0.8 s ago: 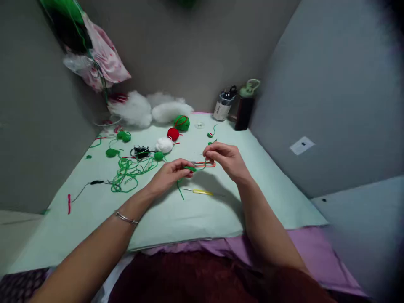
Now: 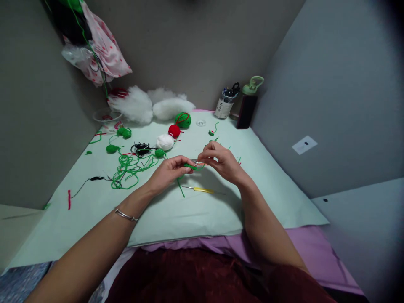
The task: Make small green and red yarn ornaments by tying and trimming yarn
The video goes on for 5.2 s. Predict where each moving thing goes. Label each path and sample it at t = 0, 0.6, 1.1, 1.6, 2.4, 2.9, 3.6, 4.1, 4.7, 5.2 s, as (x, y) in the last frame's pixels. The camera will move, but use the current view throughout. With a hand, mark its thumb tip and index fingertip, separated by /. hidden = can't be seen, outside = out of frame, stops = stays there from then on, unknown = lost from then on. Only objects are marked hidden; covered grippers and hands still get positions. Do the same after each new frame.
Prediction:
green and red yarn ornament: (190, 167) (191, 169) (189, 166) (186, 169) (184, 176) (188, 175) (191, 170) stops
thin metal yarn needle: (197, 163) (196, 165) (194, 163) hidden hidden (216, 140) (211, 149) (197, 165) stops
left hand: (191, 169)/(194, 166) (191, 170)/(194, 168) (191, 168)/(190, 165) (193, 172)/(186, 168) (189, 173)/(183, 167) (192, 178)/(188, 175) (192, 171)/(194, 169) stops
right hand: (201, 159)/(198, 163) (199, 162)/(195, 164) (196, 161)/(195, 161) (190, 168)/(186, 170) (188, 168)/(183, 171) (211, 143)/(211, 149) (213, 148)/(212, 149) (200, 165)/(198, 166) (199, 166)/(197, 168) (197, 166)/(196, 166)

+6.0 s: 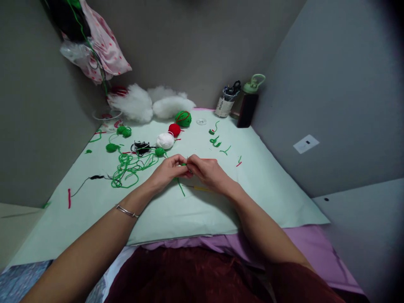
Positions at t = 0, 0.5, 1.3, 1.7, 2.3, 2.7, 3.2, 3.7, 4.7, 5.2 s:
thin metal yarn needle: (197, 160) (197, 157) (197, 159) (196, 161) (195, 161) (194, 161) (194, 162) (204, 152) (228, 129) (196, 160)
right hand: (190, 166)/(190, 168) (199, 153)/(198, 158) (201, 158)/(198, 159) (200, 159)/(196, 162) (199, 160)/(195, 163) (199, 161)/(195, 164) (196, 162)/(192, 162) (194, 163)/(188, 162) (229, 133)/(226, 138) (201, 158)/(197, 161)

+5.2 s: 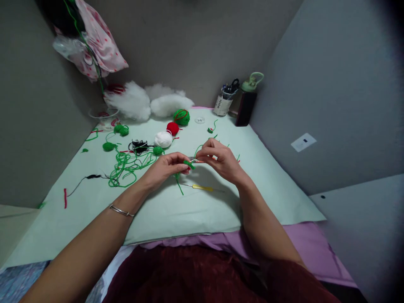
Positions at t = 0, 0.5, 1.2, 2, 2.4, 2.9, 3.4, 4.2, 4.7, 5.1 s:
green and red yarn ornament: (188, 165) (188, 166) (189, 168) (189, 168) (189, 168) (188, 168) (189, 173) (188, 166) stops
left hand: (189, 166)/(189, 163) (189, 167)/(190, 163) (189, 168)/(191, 165) (190, 168)/(189, 166) (189, 168)/(189, 166) (190, 167)/(188, 167) (192, 172)/(188, 171) (189, 167)/(189, 163) stops

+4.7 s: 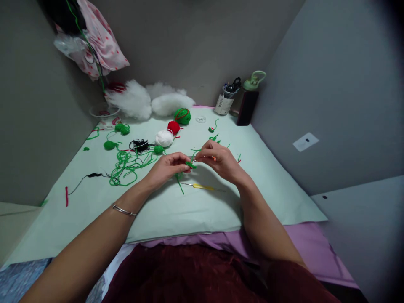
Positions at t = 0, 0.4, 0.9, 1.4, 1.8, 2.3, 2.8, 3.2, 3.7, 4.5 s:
thin metal yarn needle: (194, 160) (192, 161) (191, 162) (191, 158) (192, 158) (193, 158) (194, 157) (195, 156) (229, 129) (194, 157)
left hand: (190, 167)/(190, 163) (191, 168)/(191, 165) (191, 168)/(191, 166) (191, 164)/(189, 164) (191, 165)/(187, 165) (192, 170)/(191, 168) (191, 170)/(190, 169) (194, 174)/(190, 175) (192, 170)/(190, 167) (190, 164)/(189, 162)
right hand: (198, 159)/(194, 161) (196, 161)/(192, 163) (195, 162)/(192, 164) (195, 158)/(191, 156) (195, 157)/(194, 159) (191, 163)/(188, 166) (187, 164)/(186, 166) (196, 154)/(196, 158) (234, 128)/(233, 132) (199, 156)/(194, 158)

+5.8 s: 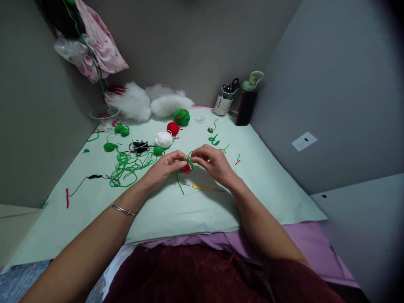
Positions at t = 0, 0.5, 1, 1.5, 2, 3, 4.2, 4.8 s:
right hand: (192, 158)/(192, 159) (188, 165)/(187, 168) (216, 138)/(214, 147) (198, 152)/(196, 154) (196, 156)/(191, 160) (189, 160)/(189, 162) (188, 159)/(188, 162) (192, 156)/(193, 159)

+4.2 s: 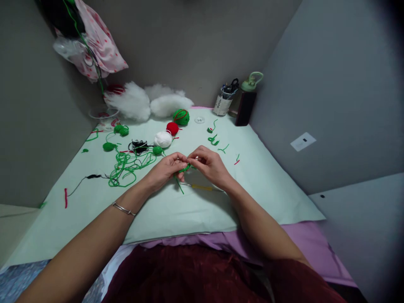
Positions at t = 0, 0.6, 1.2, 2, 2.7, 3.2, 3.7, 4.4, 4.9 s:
green and red yarn ornament: (184, 168) (182, 169) (180, 162) (174, 156) (177, 155) (178, 156) (177, 156) (178, 157) (180, 158)
thin metal yarn needle: hidden (189, 160) (222, 132) (221, 132) (187, 157) stops
left hand: (190, 163)/(187, 163) (188, 164)/(185, 164) (184, 158)/(185, 156) (184, 154)/(180, 158) (183, 156)/(181, 154) (185, 158)/(183, 156) (184, 157)/(182, 155) (184, 158)/(182, 157) (186, 160)/(185, 160)
right hand: (188, 159)/(188, 162) (191, 155)/(193, 159) (218, 134)/(220, 139) (228, 129)/(225, 133) (192, 158)/(189, 159) (192, 159)/(189, 163) (193, 159)/(190, 162) (193, 160)/(190, 164) (189, 161)/(188, 165)

